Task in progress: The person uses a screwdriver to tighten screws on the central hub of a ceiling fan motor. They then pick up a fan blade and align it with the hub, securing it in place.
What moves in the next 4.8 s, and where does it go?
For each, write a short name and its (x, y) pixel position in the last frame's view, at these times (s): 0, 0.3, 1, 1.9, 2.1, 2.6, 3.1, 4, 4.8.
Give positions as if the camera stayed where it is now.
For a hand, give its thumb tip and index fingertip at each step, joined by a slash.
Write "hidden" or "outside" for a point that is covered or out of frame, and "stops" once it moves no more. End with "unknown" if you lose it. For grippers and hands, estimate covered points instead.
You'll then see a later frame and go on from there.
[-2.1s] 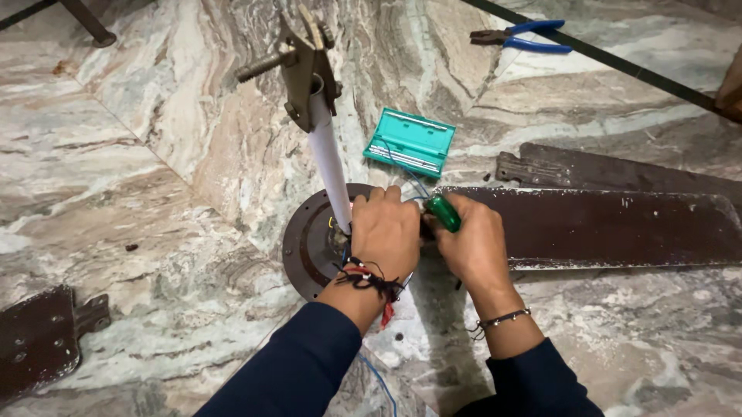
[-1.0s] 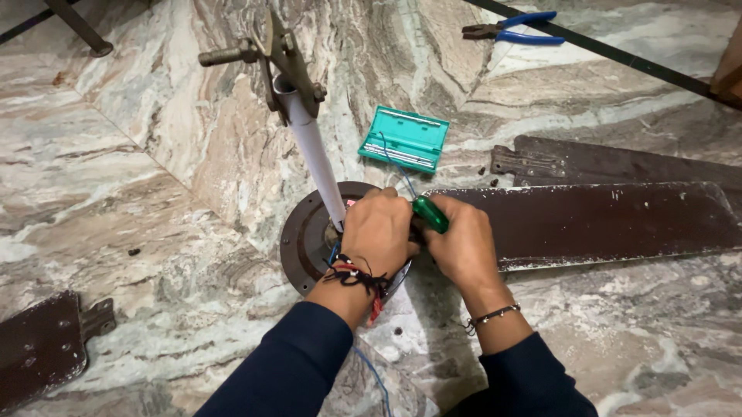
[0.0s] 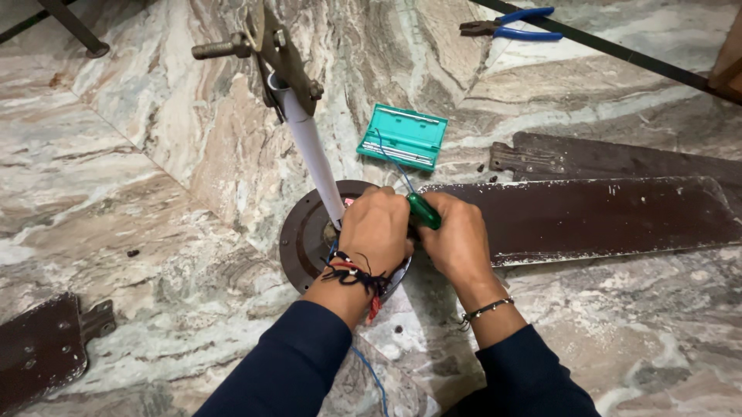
brown fan blade with chipped edges: (582, 218) (582, 217) (583, 217) (585, 218) (585, 218) (581, 220) (575, 219) (559, 219) (545, 220)
left hand: (406, 242)/(398, 223) (399, 241)/(399, 221) (394, 230)/(397, 217) (398, 222)/(396, 208) (398, 216)/(394, 205) (394, 210)/(396, 203) (380, 255)/(375, 223) (383, 244)/(377, 216) (384, 245)/(377, 224)
right hand: (421, 221)/(417, 199) (424, 221)/(418, 196) (420, 218)/(417, 199) (420, 226)/(414, 201) (420, 224)/(412, 203) (418, 228)/(417, 207) (418, 229)/(420, 199) (428, 243)/(416, 205) (421, 246)/(398, 207)

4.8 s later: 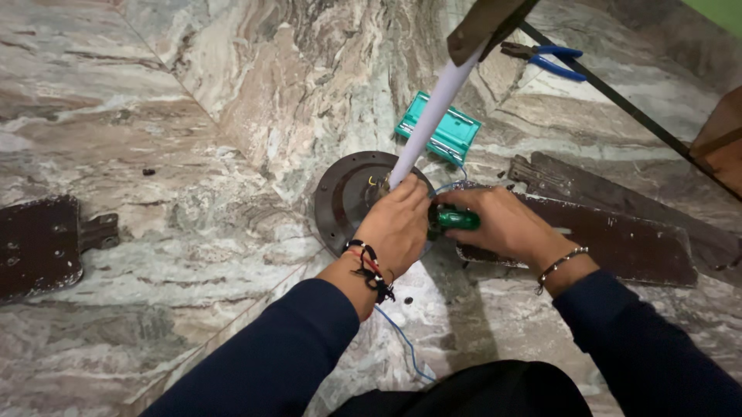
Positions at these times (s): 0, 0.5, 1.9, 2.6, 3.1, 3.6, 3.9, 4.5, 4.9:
green-handled screwdriver: (459, 219) (458, 218) (460, 218) (461, 219) (460, 223) (465, 224) (453, 209) (450, 233) (459, 222)
brown fan blade with chipped edges: (570, 233) (569, 234) (585, 236) (583, 240) (582, 243) stops
left hand: (420, 228)/(413, 209) (419, 226)/(412, 211) (414, 228)/(412, 216) (403, 228)/(406, 215) (413, 227)/(410, 217) (418, 228)/(414, 214) stops
right hand: (452, 236)/(439, 198) (453, 235)/(443, 204) (454, 241)/(451, 214) (449, 240)/(442, 216) (455, 236)/(451, 220) (454, 239)/(450, 222) (444, 224)/(447, 204) (444, 248)/(446, 217) (452, 244)/(449, 212)

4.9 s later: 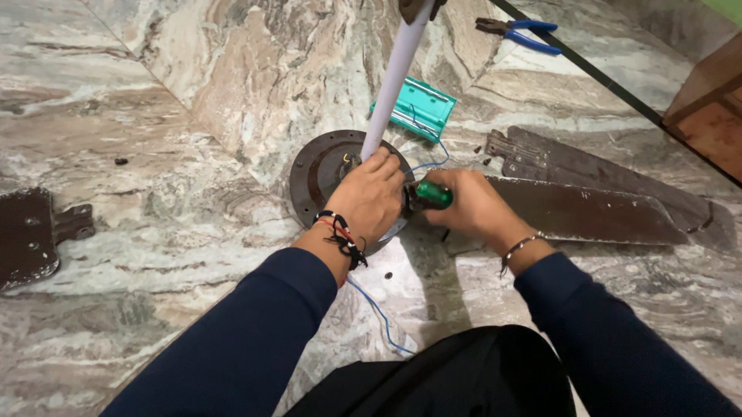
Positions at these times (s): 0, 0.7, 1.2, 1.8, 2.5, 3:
green-handled screwdriver: (434, 195) (433, 175) (431, 200) (423, 204) (436, 200) (484, 178)
brown fan blade with chipped edges: (554, 211) (563, 207) (554, 211) (547, 215) (551, 231) (555, 231)
left hand: (395, 200)/(389, 189) (392, 202)/(387, 195) (393, 201)/(389, 192) (393, 202)/(388, 194) (394, 200)/(388, 189) (402, 202)/(404, 190)
right hand: (427, 217)/(424, 185) (422, 211)/(427, 193) (425, 216)/(419, 191) (420, 215)/(413, 189) (414, 220)/(423, 180) (482, 134)/(462, 135)

